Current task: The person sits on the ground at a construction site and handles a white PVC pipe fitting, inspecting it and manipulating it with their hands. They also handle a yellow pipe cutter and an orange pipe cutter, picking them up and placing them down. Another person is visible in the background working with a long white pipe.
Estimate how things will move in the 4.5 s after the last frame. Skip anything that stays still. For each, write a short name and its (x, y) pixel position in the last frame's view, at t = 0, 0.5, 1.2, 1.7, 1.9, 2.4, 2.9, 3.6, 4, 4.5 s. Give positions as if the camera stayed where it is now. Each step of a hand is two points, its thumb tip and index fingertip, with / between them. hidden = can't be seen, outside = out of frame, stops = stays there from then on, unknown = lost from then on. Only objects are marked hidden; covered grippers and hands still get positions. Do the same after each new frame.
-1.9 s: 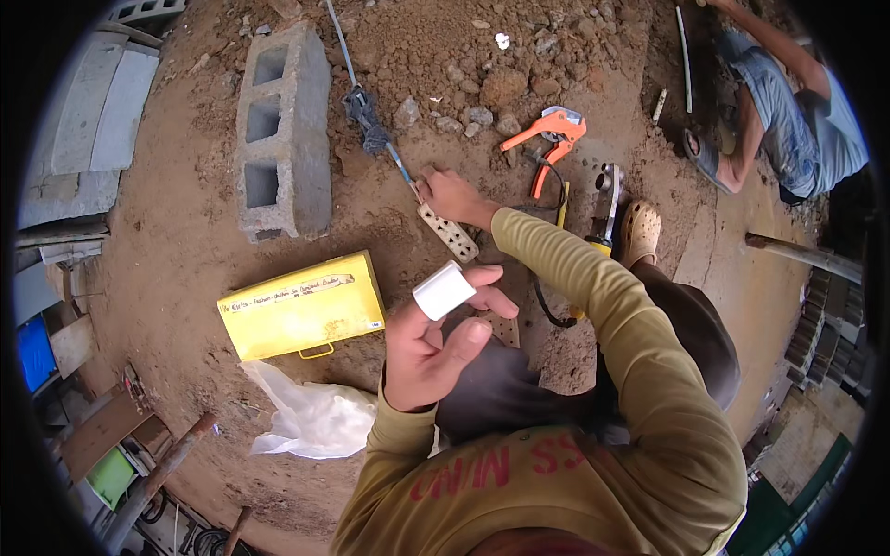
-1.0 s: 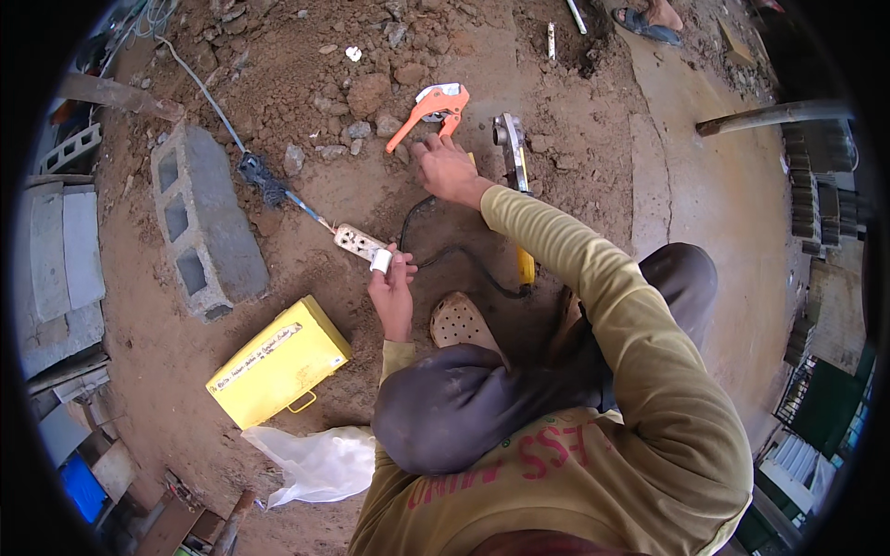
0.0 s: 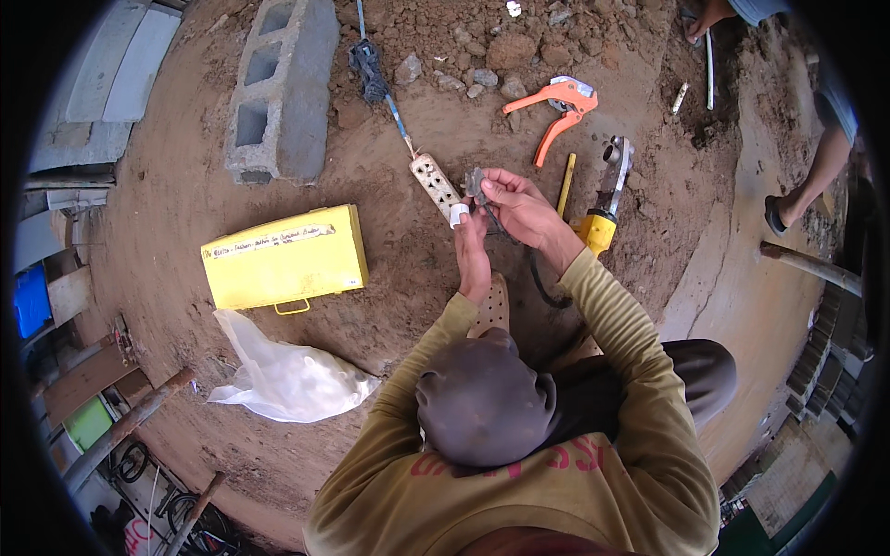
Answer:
white PVC pipe fitting: (459, 214) (445, 251) (428, 233) (445, 236) (430, 239) (456, 249) (443, 254) (459, 257) stops
dark electrical plug with cord: (477, 185) (471, 202) (455, 211) (465, 218) (462, 203) (444, 181) (437, 179) (458, 194) (463, 194) (446, 198)
left hand: (457, 216)/(464, 199) (477, 242)/(459, 233) (456, 228)/(440, 218) (469, 235)/(453, 221) (475, 232)/(437, 219) (495, 252)/(460, 232) (480, 251)/(450, 233) (496, 264)/(464, 242) (499, 263)/(467, 241) (498, 262)/(471, 244)
right hand: (485, 182)/(473, 177) (477, 201)/(474, 195) (466, 212)/(460, 205) (460, 223)/(474, 214) (456, 204)/(472, 195) (441, 187)/(455, 180) (434, 187)/(454, 177) (454, 199)/(470, 193) (459, 197)/(475, 190) (440, 207)/(456, 197)

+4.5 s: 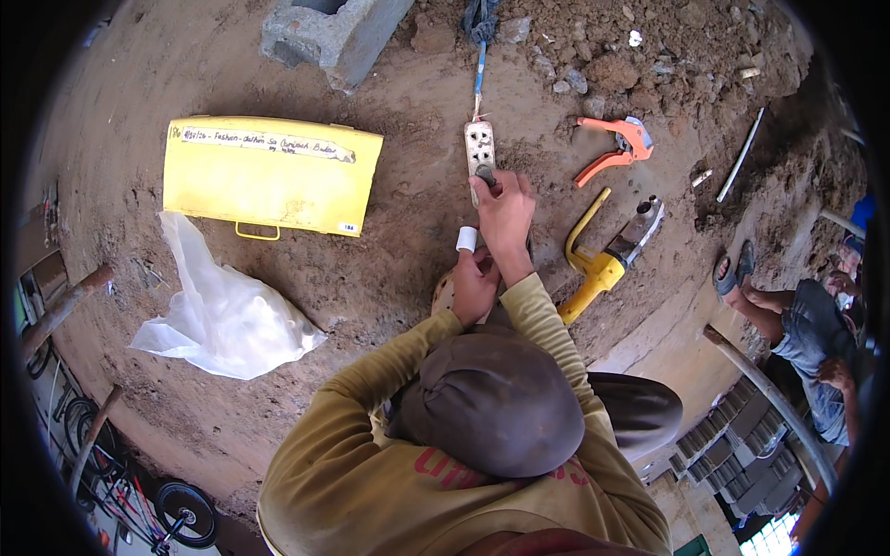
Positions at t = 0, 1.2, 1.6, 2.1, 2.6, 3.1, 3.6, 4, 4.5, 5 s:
white PVC pipe fitting: (466, 239) (422, 233) (409, 231) (396, 228) (404, 221) (428, 192) (574, 111) (597, 106) (543, 41) (491, 10)
beige power strip: (481, 161) (478, 153) (473, 149) (479, 73) (476, 100) (526, 134) stops
orange pipe cutter: (627, 142) (627, 142) (627, 142) (627, 142) (627, 142) (627, 142) (627, 142) (620, 136) (602, 83) (551, 60)
yellow pipe welding tool: (605, 270) (605, 270) (605, 270) (605, 270) (605, 270) (605, 270) (594, 253) (581, 248) (572, 235) (588, 184)
dark electrical plug with cord: (485, 175) (460, 169) (454, 168) (443, 89) (438, 94) (433, 99) stops
left hand: (502, 258)/(479, 228) (456, 246)/(432, 217) (443, 243)/(419, 216) (426, 236)/(404, 211) (433, 234)/(413, 202) (459, 206)/(441, 172) (582, 149)/(585, 117) (577, 119)/(583, 109) (543, 62)/(530, 56) (488, 29)/(480, 22)
right hand: (473, 180)/(491, 177) (461, 170)/(483, 172) (451, 175)/(473, 169) (443, 97)/(455, 90) (446, 96)/(460, 93) (615, 257)/(629, 271) (557, 246)/(559, 248) (547, 247)/(551, 253) (540, 235)/(547, 241) (552, 179)/(555, 189)

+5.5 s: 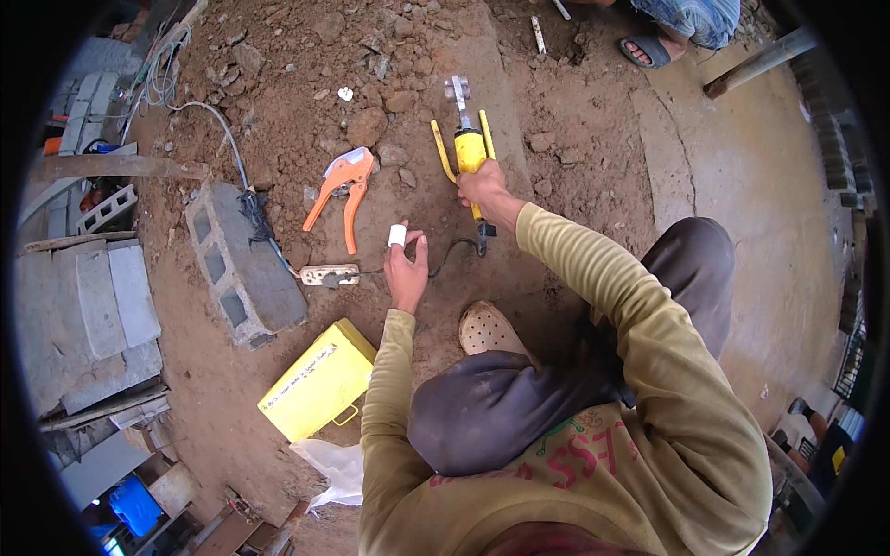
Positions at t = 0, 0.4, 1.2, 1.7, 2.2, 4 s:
white PVC pipe fitting: (396, 235) (439, 255) (393, 309) (389, 319) (398, 319) (393, 174)
yellow pipe welding tool: (470, 149) (472, 145) (480, 178) stops
left hand: (420, 240)/(407, 227) (451, 270)/(441, 251) (417, 309)/(403, 297) (410, 317)/(395, 304) (418, 315)/(405, 301) (361, 175)/(417, 155)
right hand: (461, 179)/(466, 178) (463, 174)/(470, 172) (433, 111)/(453, 81) (425, 76)/(440, 38) (430, 85)/(451, 57) (422, 217)/(365, 170)

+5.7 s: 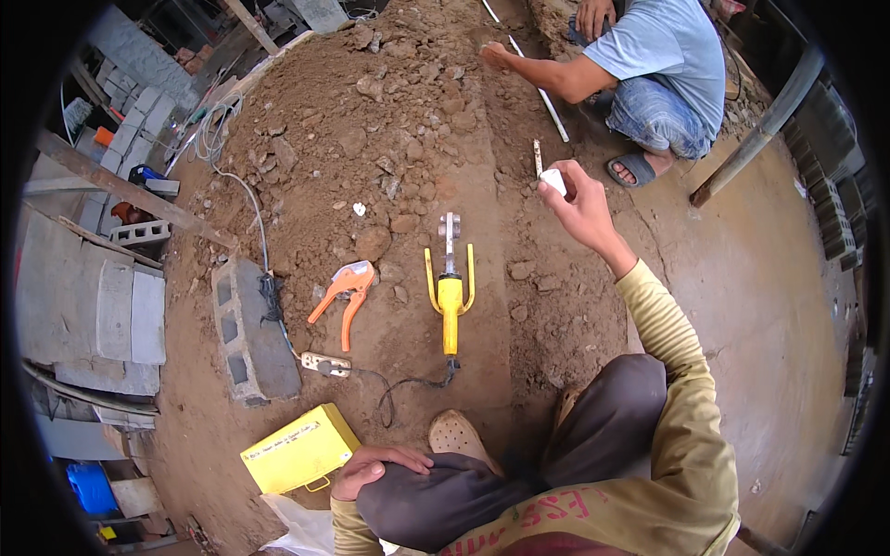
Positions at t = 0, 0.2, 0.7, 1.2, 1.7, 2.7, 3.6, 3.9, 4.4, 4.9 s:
white PVC pipe fitting: (552, 182) (576, 158) (513, 208) (429, 326) (430, 329) (399, 304) (363, 356) (361, 365) (399, 363) (412, 359)
left hand: (376, 472)/(418, 471) (381, 470)/(423, 470) (410, 409)/(412, 378) (433, 341)/(420, 325) (430, 337)/(442, 325) (395, 312)/(410, 306) (355, 365)/(372, 352) (356, 371)/(369, 360) (397, 360)/(409, 354) (412, 355)/(425, 352)
right hand: (545, 187)/(552, 174) (571, 159)/(598, 134) (508, 223)/(509, 188) (441, 349)/(408, 303) (446, 355)/(421, 312) (483, 214)/(487, 215) (607, 140)/(616, 129) (611, 131)/(614, 120) (609, 126)/(598, 118) (606, 132)/(595, 123)

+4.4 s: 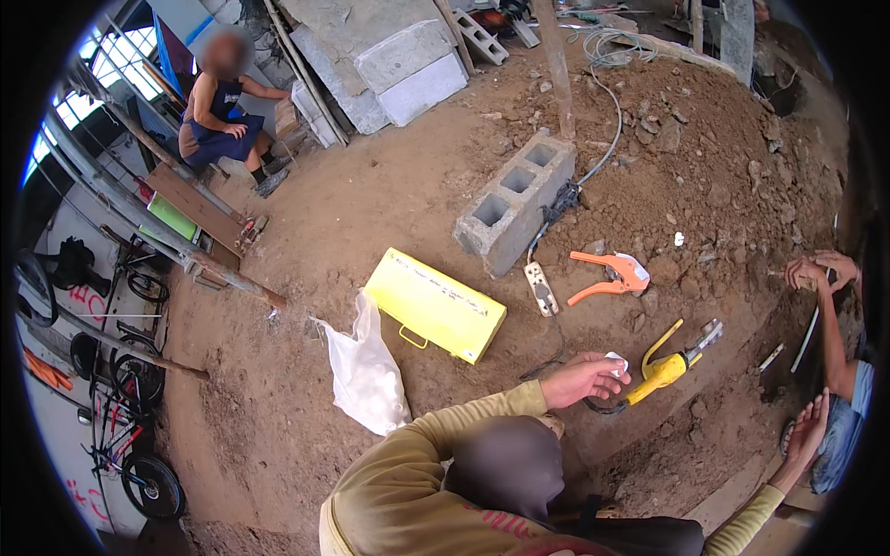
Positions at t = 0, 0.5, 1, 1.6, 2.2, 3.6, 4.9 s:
white PVC pipe fitting: (615, 364) (621, 373) (624, 368) (645, 369) (649, 371) (615, 413) hidden
left hand: (619, 362)/(625, 368) (627, 372)/(631, 380) (629, 360)/(634, 377) (640, 370)/(639, 380) (640, 373)/(642, 375) (633, 386)/(638, 405) (616, 359)/(618, 356)
right hand: (824, 401)/(825, 388) (820, 402)/(821, 388) (787, 381)/(789, 371) (650, 388)/(656, 375) (649, 387)/(650, 373) (647, 410)/(654, 405) (643, 452)/(655, 440)

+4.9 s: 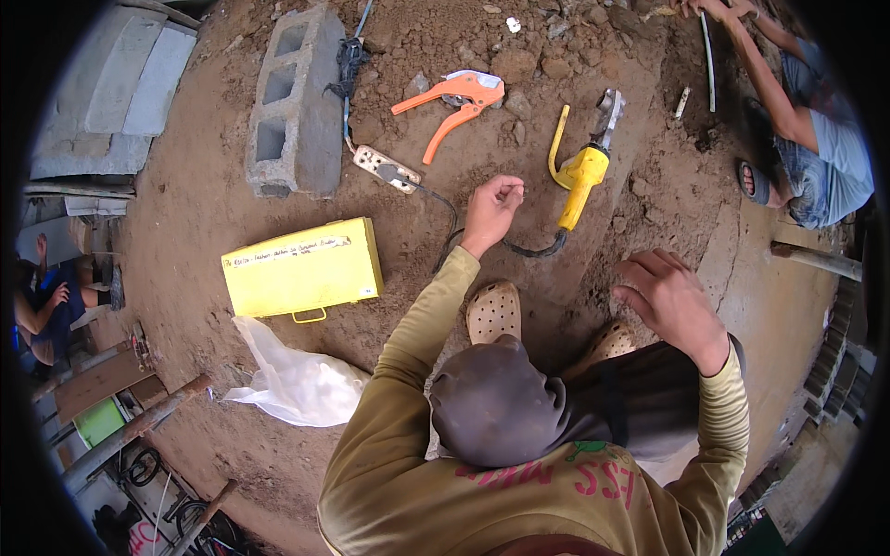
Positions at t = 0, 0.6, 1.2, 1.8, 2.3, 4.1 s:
yellow pipe welding tool: (588, 167) (588, 167) (582, 167) (594, 192) (574, 164) (617, 178)
left hand: (518, 189)/(518, 184) (557, 254)/(543, 250) (546, 258)/(537, 249) (544, 279)/(539, 267) (517, 243)/(508, 231) (616, 304)/(592, 269)
right hand: (622, 294)/(627, 273) (605, 263)/(611, 241) (554, 184)/(559, 185) (567, 212)/(572, 211) (542, 175)/(550, 183) unknown

